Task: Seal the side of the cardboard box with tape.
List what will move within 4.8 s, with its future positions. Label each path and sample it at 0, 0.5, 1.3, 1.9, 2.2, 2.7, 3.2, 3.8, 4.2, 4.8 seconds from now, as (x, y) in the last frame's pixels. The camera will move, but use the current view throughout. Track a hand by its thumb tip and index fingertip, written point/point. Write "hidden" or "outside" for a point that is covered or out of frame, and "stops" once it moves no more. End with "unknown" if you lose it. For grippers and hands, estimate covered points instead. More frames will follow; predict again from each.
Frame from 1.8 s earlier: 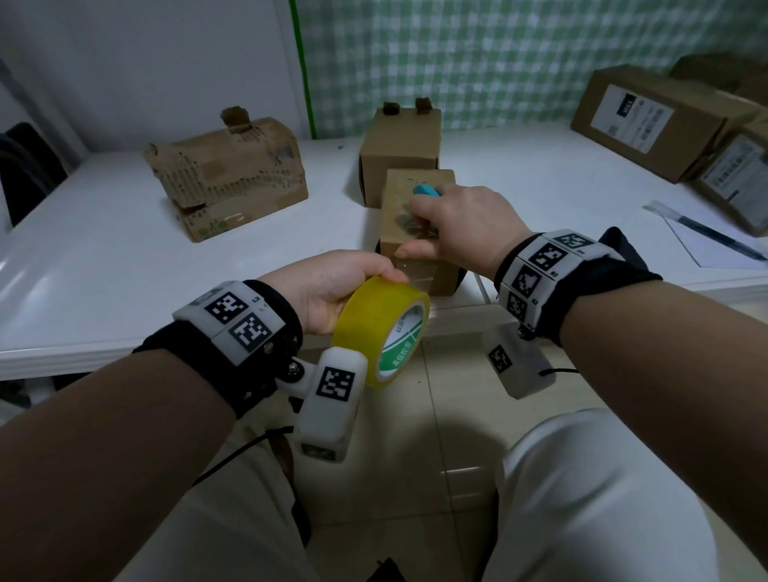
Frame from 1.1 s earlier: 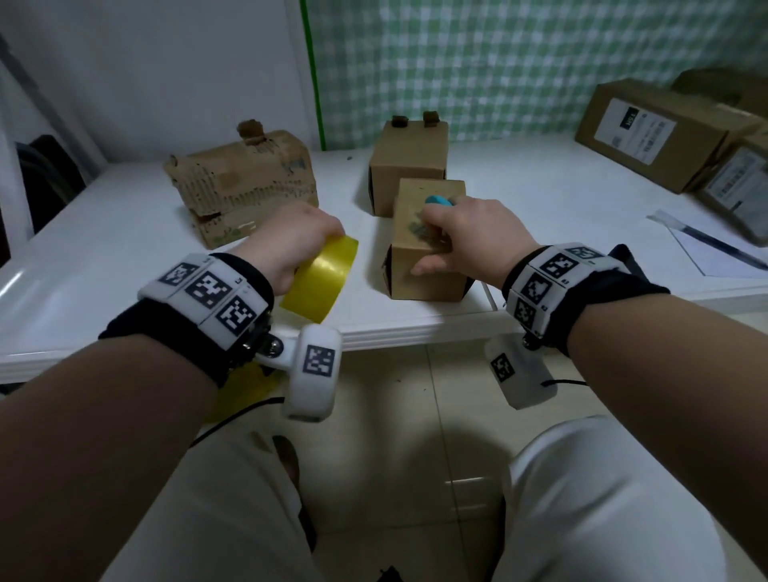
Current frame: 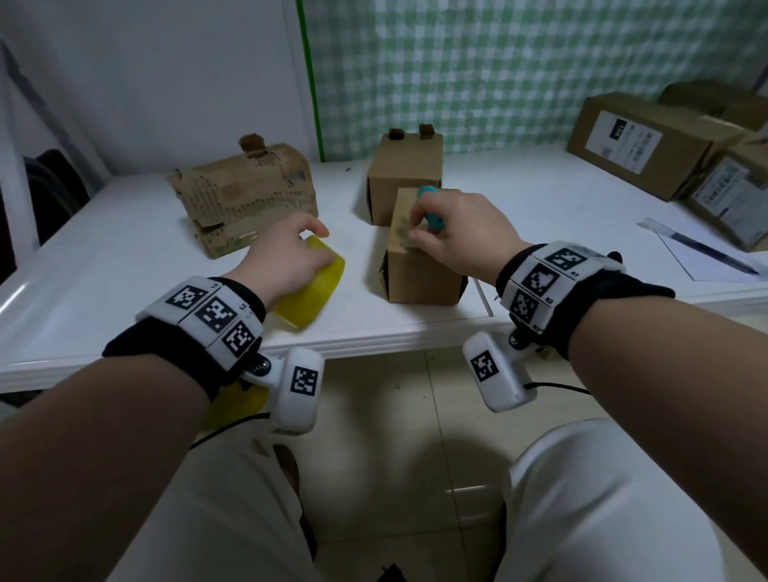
yellow tape roll: (310, 286) (277, 295) (264, 275) (264, 275) (264, 275) (264, 275) (264, 275) (309, 308) (297, 284) (403, 149)
small plain cardboard box: (421, 248) (422, 248) (425, 247) (425, 246) (432, 240) (433, 268) stops
small teal cutter: (430, 209) (429, 218) (482, 220) (487, 234) (498, 232) (518, 228) (514, 246) (510, 263) (520, 272) (520, 272)
left hand: (333, 250)/(330, 234) (319, 299)/(333, 260) (447, 266)/(432, 214) (455, 226)/(421, 222) (441, 244)/(419, 191) (400, 277)/(430, 224) (352, 224)/(342, 208) (315, 275)/(309, 277) (286, 223)/(286, 244) (359, 70)/(353, 65)
right hand: (409, 229)/(413, 223) (413, 243)/(413, 229) (438, 234)/(456, 208) (446, 239)/(470, 226) (493, 224)/(491, 245) (490, 223)/(487, 218) (521, 233)/(499, 226) (503, 271)/(499, 255) (520, 206)/(510, 194) (376, 227)/(398, 160)

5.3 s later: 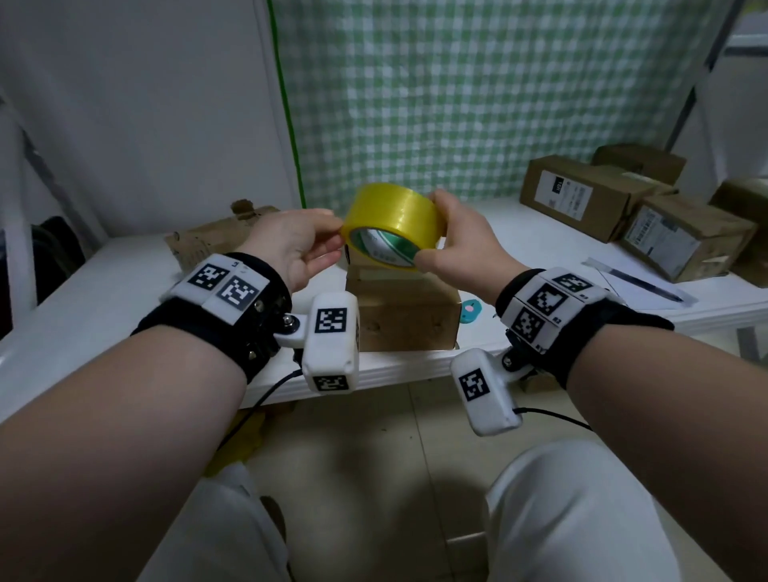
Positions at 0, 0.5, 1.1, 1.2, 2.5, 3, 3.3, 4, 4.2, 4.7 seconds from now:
yellow tape roll: (391, 226) (405, 227) (410, 236) (409, 241) (363, 264) (355, 268) (354, 269) (358, 268) (361, 269) (367, 266)
left hand: (341, 221)/(340, 216) (359, 231)/(356, 238) (330, 246)/(329, 248) (324, 252)/(324, 255) (333, 299)/(335, 299) (343, 298)/(343, 309) (331, 280)/(343, 284) (346, 265)/(366, 273) (376, 297)/(366, 276) (396, 294)/(384, 255)
right hand: (414, 256)/(420, 217) (414, 244)/(425, 211) (418, 215)/(384, 179) (415, 217)/(378, 191) (325, 262)/(346, 254) (332, 248)/(348, 247) (331, 248)/(349, 251) (335, 243)/(348, 247) stops

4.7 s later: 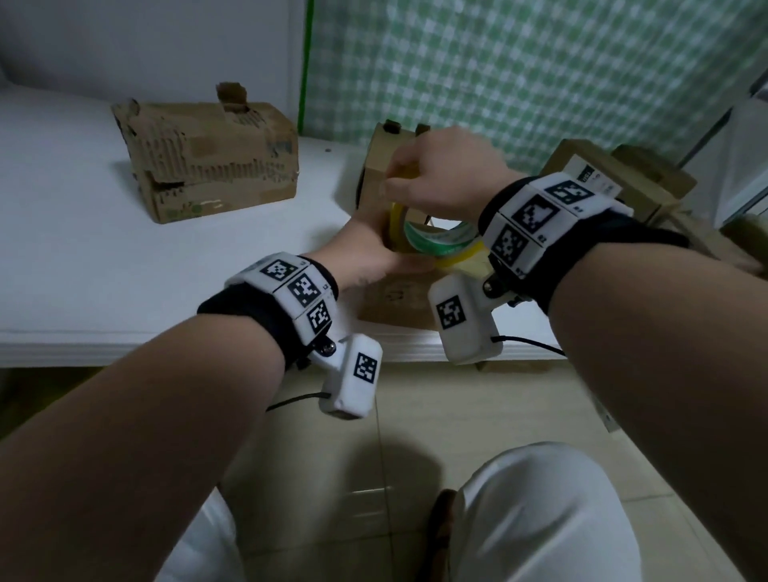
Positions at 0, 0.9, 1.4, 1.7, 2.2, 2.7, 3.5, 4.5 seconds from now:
yellow tape roll: (436, 226) (477, 220) (541, 246) (539, 261) (532, 281) (528, 287) (525, 299) (504, 313)
left hand: (443, 265)/(426, 211) (450, 267)/(411, 223) (445, 264)/(419, 226) (445, 264)/(419, 226) (433, 262)/(412, 224) (430, 259)/(411, 221) (430, 254)/(396, 206) (467, 293)/(411, 227)
right hand: (384, 176)/(394, 187) (491, 194)/(468, 146) (555, 218)/(497, 198) (551, 230)/(492, 216) (547, 245)/(483, 232) (537, 253)/(486, 235) (518, 270)/(486, 255) (501, 287)/(477, 273)

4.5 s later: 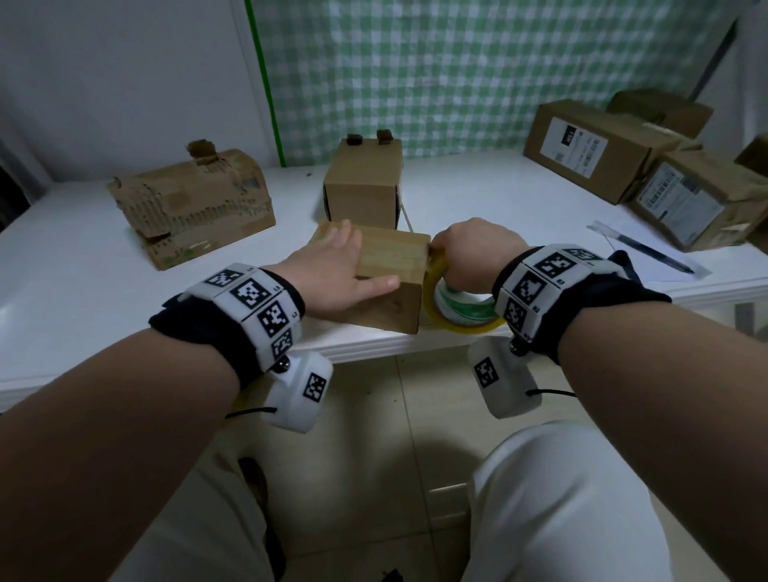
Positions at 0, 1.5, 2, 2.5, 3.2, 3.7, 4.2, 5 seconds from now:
yellow tape roll: (464, 294) (352, 161) (451, 157) (458, 187) (452, 211) (324, 170) (294, 217) (474, 262)
small plain cardboard box: (374, 276) (371, 274) (374, 266) (373, 269) (366, 267) (326, 278) (344, 295) (354, 282)
left hand: (402, 281)/(359, 230) (380, 227)/(356, 215) (386, 226)/(366, 197) (384, 228)/(364, 196) (371, 223)/(347, 186) (340, 247)/(329, 196) (328, 281)/(315, 258) (324, 267)/(314, 235)
right hand: (453, 269)/(434, 260) (382, 176)/(388, 180) (498, 127)/(488, 123) (504, 176)/(491, 167) (488, 206)/(479, 193) (347, 150)/(360, 124) (323, 216)/(333, 201) (487, 224)/(451, 215)

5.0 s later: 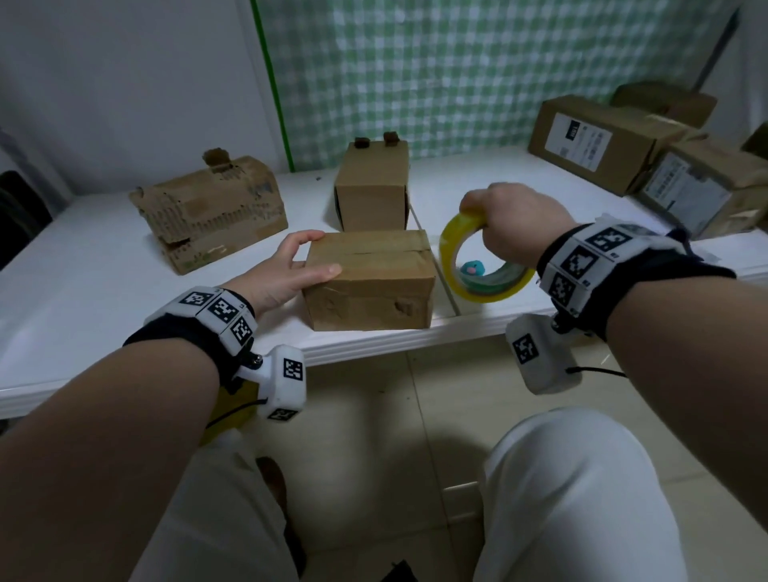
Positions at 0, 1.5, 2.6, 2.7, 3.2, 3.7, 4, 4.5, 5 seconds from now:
yellow tape roll: (485, 256) (467, 280) (376, 163) (406, 167) (417, 174) (468, 193) (423, 293) (394, 299) (357, 309)
small plain cardboard box: (368, 280) (374, 280) (363, 281) (365, 280) (368, 279) (385, 266) (370, 235) stops
left hand: (340, 265)/(328, 235) (426, 307)/(421, 221) (381, 239)/(349, 209) (379, 240)/(351, 205) (377, 222)/(349, 186) (433, 266)/(409, 209) (374, 281)/(391, 238) (382, 260)/(389, 270) (370, 267)/(370, 270)
right hand: (497, 218)/(461, 211) (467, 241)/(448, 229) (421, 138)/(412, 135) (446, 136)/(432, 134) (462, 150)/(457, 143) (483, 187)/(493, 178) (428, 317)/(436, 296) (395, 313)/(401, 305) (465, 273)/(474, 268)

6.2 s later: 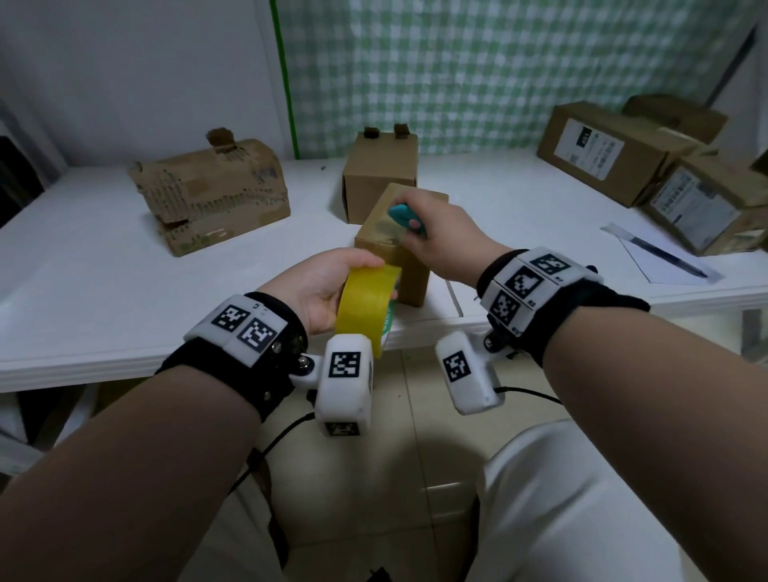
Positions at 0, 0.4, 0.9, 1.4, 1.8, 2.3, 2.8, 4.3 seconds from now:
yellow tape roll: (367, 307) (363, 313) (366, 316) (360, 319) (357, 322) (356, 323) (355, 323) (274, 303)
small plain cardboard box: (398, 245) (393, 244) (392, 242) (388, 233) (388, 233) (388, 233) (393, 245) (395, 249)
small teal cutter: (406, 217) (404, 216) (409, 208) (391, 258) (379, 259) (383, 270) (398, 210) (397, 210)
left hand: (385, 263)/(390, 276) (375, 266)/(382, 289) (386, 268)/(388, 283) (377, 270)/(381, 286) (376, 273)/(382, 288) (376, 276)/(381, 293) (383, 283)/(379, 300) (317, 304)/(314, 266)
right hand: (404, 227)/(392, 204) (388, 248)/(387, 211) (411, 213)/(407, 211) (394, 255)/(403, 262) (375, 260)/(388, 258) (387, 262)/(398, 266) (389, 209)/(385, 203) (374, 267)/(393, 238)

